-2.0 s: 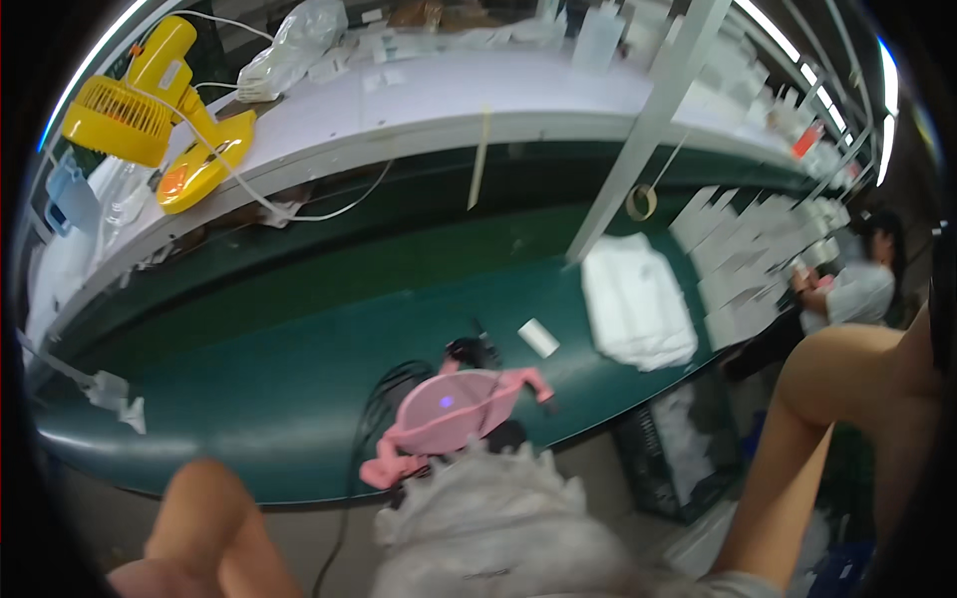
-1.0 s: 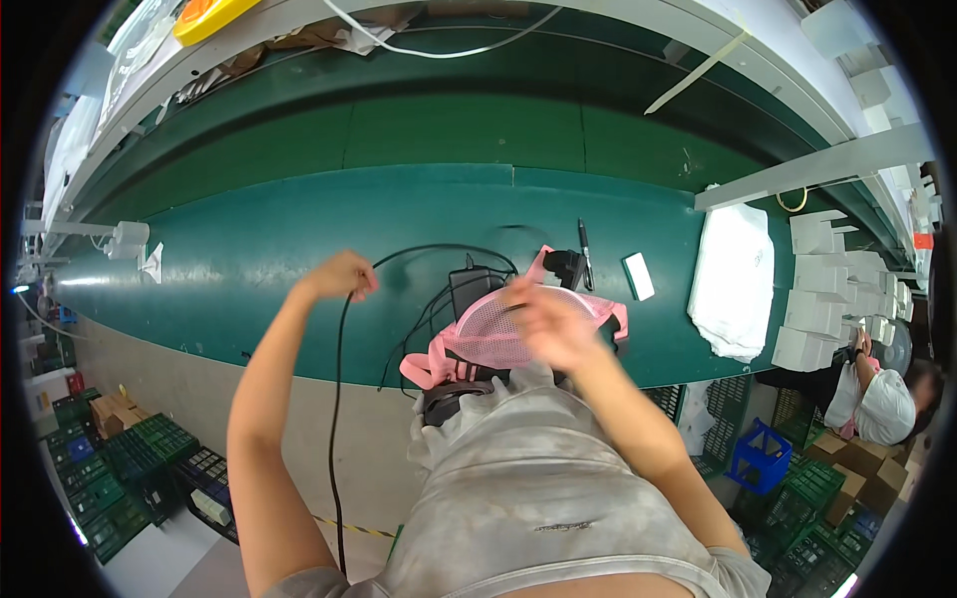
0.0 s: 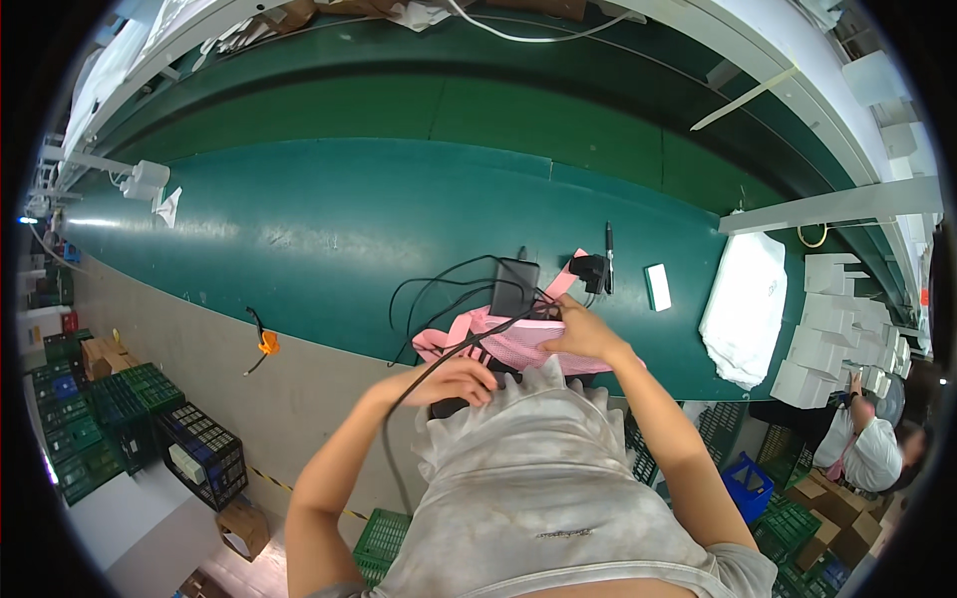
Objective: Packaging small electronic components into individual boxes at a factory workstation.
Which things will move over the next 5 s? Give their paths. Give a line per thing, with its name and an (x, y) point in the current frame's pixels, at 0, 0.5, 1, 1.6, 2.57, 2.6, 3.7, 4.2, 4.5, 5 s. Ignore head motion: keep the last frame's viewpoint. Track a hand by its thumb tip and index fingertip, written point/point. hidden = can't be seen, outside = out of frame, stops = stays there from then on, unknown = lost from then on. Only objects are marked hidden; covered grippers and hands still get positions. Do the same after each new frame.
pink mesh waist bag: (531, 342) (544, 332) (533, 350) (527, 309) (488, 300) (491, 297) (502, 307) (502, 307) (502, 307) (479, 315)
left hand: (473, 382)/(488, 380) (443, 289)/(441, 274) (472, 351)/(480, 342) (378, 404)/(386, 394) (455, 492)/(454, 479) (453, 492)/(452, 479) (404, 465)/(404, 458) (394, 450)/(395, 445) (397, 455)/(398, 452) (540, 268)/(535, 241)
right hand: (543, 346)/(548, 307) (529, 293)/(549, 249) (538, 382)/(532, 343) (551, 325)/(534, 304) (490, 355)/(467, 342) (495, 360)/(471, 343) (578, 571)/(564, 566) (557, 583)/(541, 576) (557, 570)/(542, 562) (567, 518)/(560, 507)

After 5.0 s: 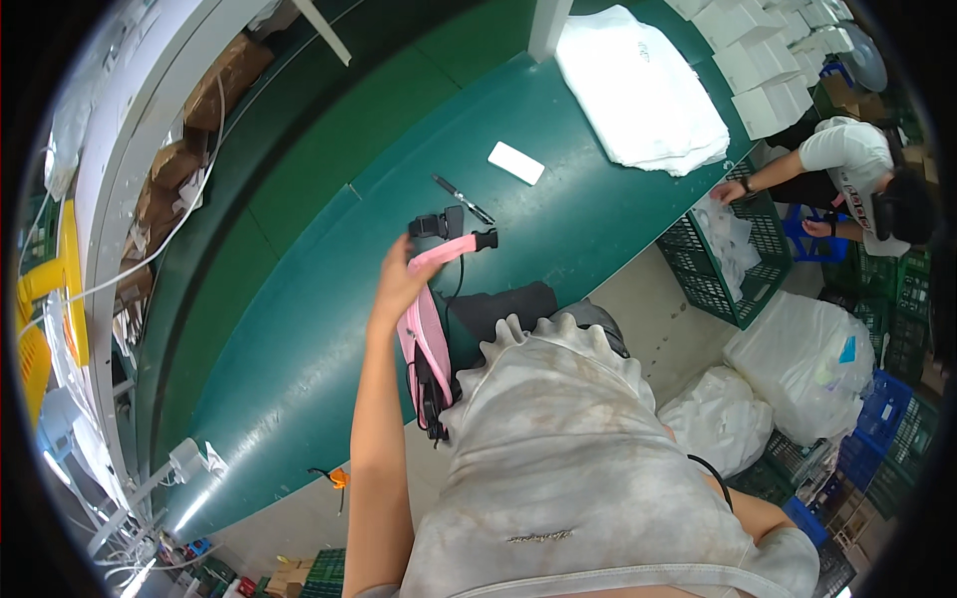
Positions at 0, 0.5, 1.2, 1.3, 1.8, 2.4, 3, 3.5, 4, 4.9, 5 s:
pink mesh waist bag: (425, 336) (436, 402) (474, 443) (478, 444) (480, 459) (521, 409) hidden hidden hidden hidden hidden
black wired device with strap: (438, 224) (438, 224) (438, 224) (438, 224) (438, 224) (438, 224) (471, 241) (529, 120) outside (436, 521) (433, 507)
left hand: (428, 262)/(407, 245) (442, 305)/(448, 321) (611, 380)/(588, 391) (614, 380)/(589, 394) (633, 403)/(609, 420) (433, 458)/(437, 437) (468, 437)/(491, 429) (413, 499)/(406, 490) (520, 451)/(523, 449) (447, 573)/(452, 556) (446, 579)/(444, 562)
right hand: (641, 432)/(631, 423) (693, 402)/(697, 398) (640, 410)/(639, 394) (639, 417)/(641, 397) (636, 435)/(637, 401) (677, 431)/(658, 417) (495, 238)/(461, 205) (516, 92)/(511, 96) outside (434, 509)/(414, 525) (419, 509)/(414, 515)

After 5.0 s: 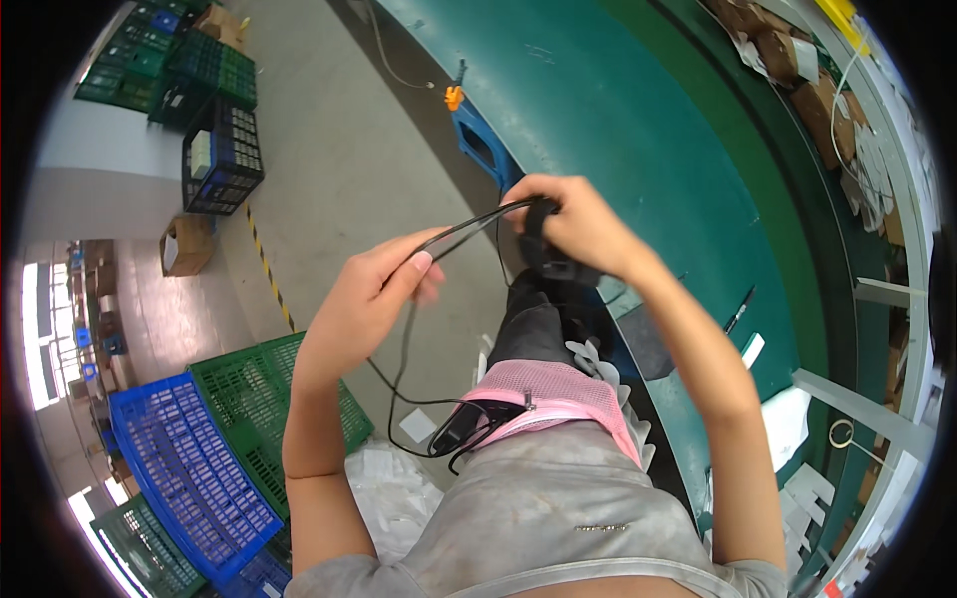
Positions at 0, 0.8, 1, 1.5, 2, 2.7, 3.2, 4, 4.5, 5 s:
black wired device with strap: (553, 251) (592, 228) (562, 242) (732, 453) (688, 567) hidden hidden (601, 442) (598, 440) (601, 470)
black wired device with strap: hidden hidden hidden (450, 234) (286, 275) hidden hidden hidden hidden hidden
left hand: (429, 258)/(452, 255) (428, 226)/(441, 203) (412, 157)/(440, 133) (176, 127)/(182, 124) unknown
right hand: (530, 224)/(510, 211) (514, 183)/(519, 187) (491, 200)/(493, 196) (704, 405)/(704, 393) (708, 520)/(706, 513) unknown

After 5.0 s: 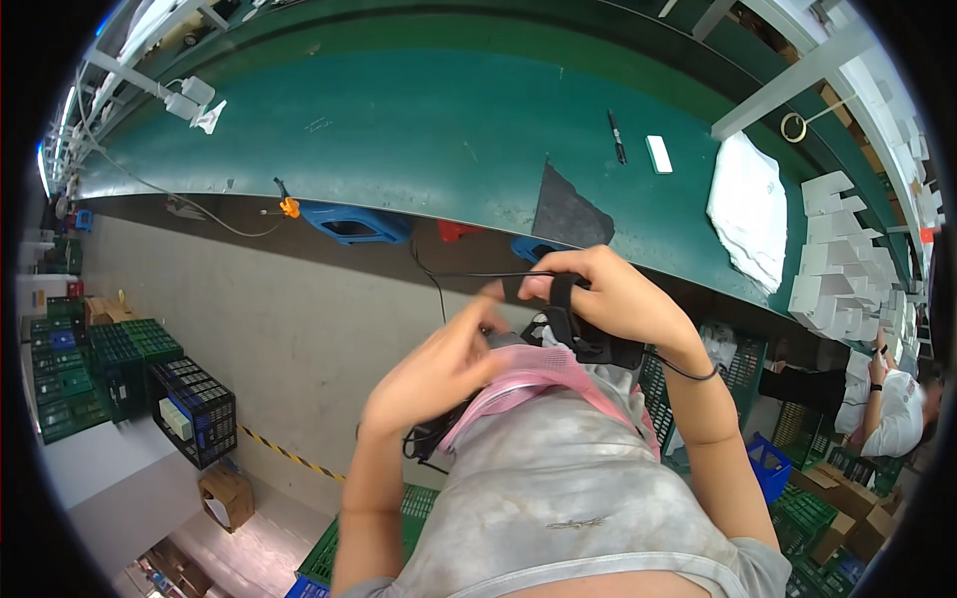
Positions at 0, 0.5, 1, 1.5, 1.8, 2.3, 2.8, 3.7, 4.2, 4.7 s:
black wired device with strap: (586, 329) (645, 314) (495, 339) (567, 311) (607, 377) (643, 488) (627, 571) outside (675, 584) (659, 590)
black wired device with strap: hidden (563, 297) (450, 307) (494, 233) (541, 277) (633, 403) (651, 530) hidden hidden hidden
left hand: (499, 358)/(507, 332) (243, 221)/(330, 314) unknown
right hand: (541, 290)/(534, 290) (620, 295)/(614, 224) (457, 328)/(444, 296) (513, 285)/(518, 248) (577, 317)/(574, 263) (649, 440)/(657, 407) (648, 543)/(648, 521) outside/(718, 597) outside (675, 587)/(696, 579)

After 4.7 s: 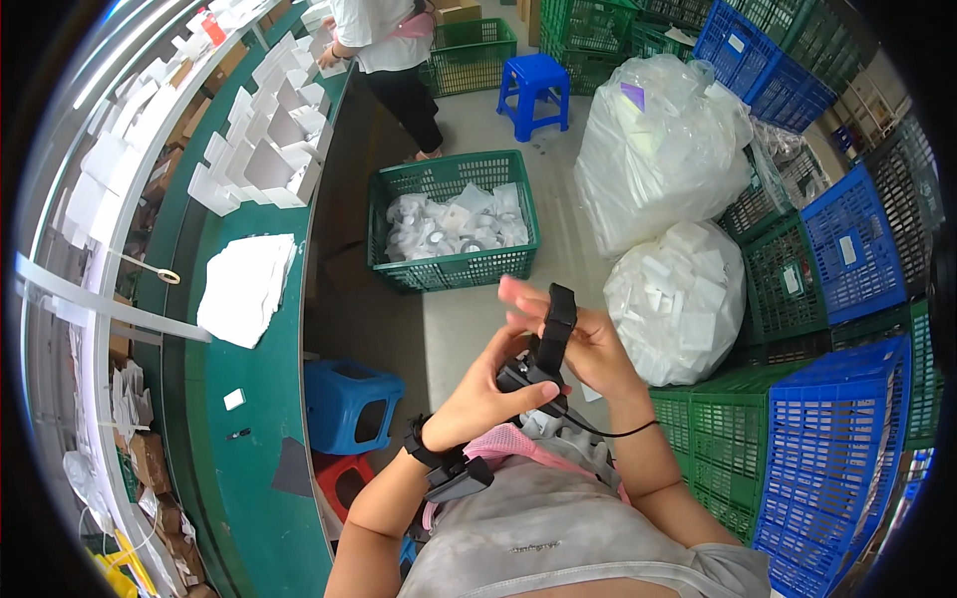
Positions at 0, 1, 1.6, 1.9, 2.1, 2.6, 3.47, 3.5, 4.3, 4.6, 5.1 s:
pink mesh waist bag: hidden (471, 475) (462, 519) (468, 528) hidden hidden hidden hidden hidden hidden hidden
round product in white protective bag: hidden hidden hidden hidden hidden (462, 217) (476, 231) (477, 222) (533, 41) (492, 42) (436, 82)
left hand: (558, 387)/(547, 325) (449, 535)/(430, 474) (493, 574)/(453, 569) (487, 592)/(464, 563) (357, 446)/(351, 426) (352, 236)/(351, 219) (456, 246)/(452, 245) (457, 243)/(450, 242) (515, 49)/(506, 51) (511, 57)/(486, 69) (454, 41)/(424, 68)
right hand: (536, 331)/(513, 301) (590, 474)/(580, 460) (517, 462)/(506, 462) (530, 463)/(519, 455) (582, 340)/(571, 320) (524, 220)/(526, 194) (486, 241)/(491, 231) (486, 233)/(494, 225) (551, 43)/(533, 64) (516, 31)/(506, 50) outside

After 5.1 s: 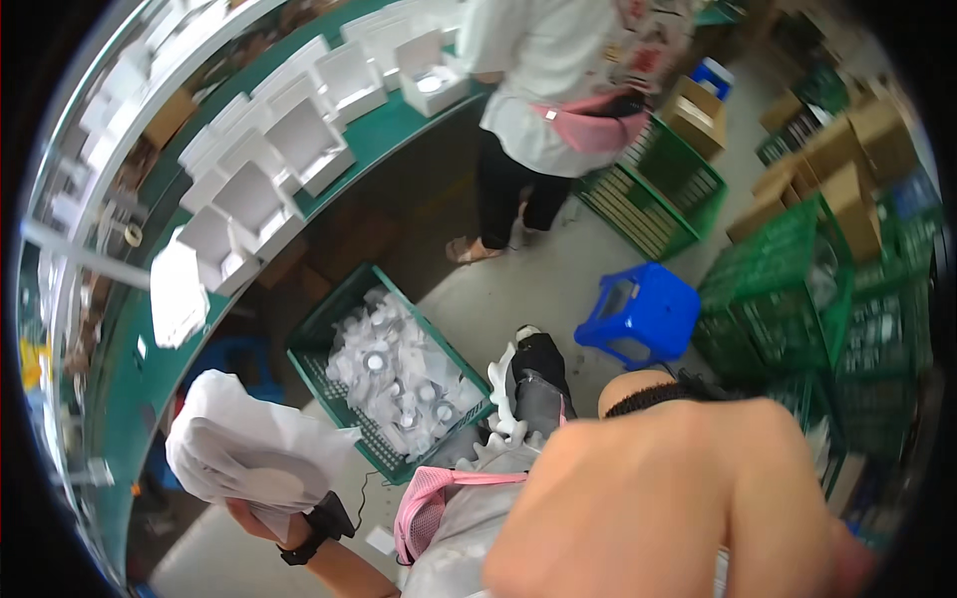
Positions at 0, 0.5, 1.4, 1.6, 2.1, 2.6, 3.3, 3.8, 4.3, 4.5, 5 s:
round product in white protective bag: (254, 446) (364, 414) (312, 175) (333, 169) (350, 118) (327, 123) (348, 100) (350, 98) (300, 133) (308, 141) (330, 163)
white instruction leaflet: hidden hidden (318, 173) (318, 173) (318, 173) (318, 173) (315, 170) (305, 150) hidden hidden hidden
left hand: (235, 487)/(217, 453) (344, 468)/(311, 432) (322, 194)/(304, 201) (305, 191)/(296, 195) (302, 226)/(299, 233) (328, 187)/(326, 180) (326, 192)/(323, 180) (311, 182)/(311, 170) (305, 185)/(299, 188) (318, 186)/(316, 189) (321, 185)/(317, 189)
right hand: (773, 575)/(746, 593) (685, 61)/(665, 82) (355, 194)/(337, 197) (352, 166)/(353, 161) (361, 116)/(372, 105) (344, 128)/(360, 107) (375, 111)/(393, 101) (371, 107)/(389, 101) (312, 147)/(321, 119) (316, 155)/(321, 125) (331, 157)/(344, 137)

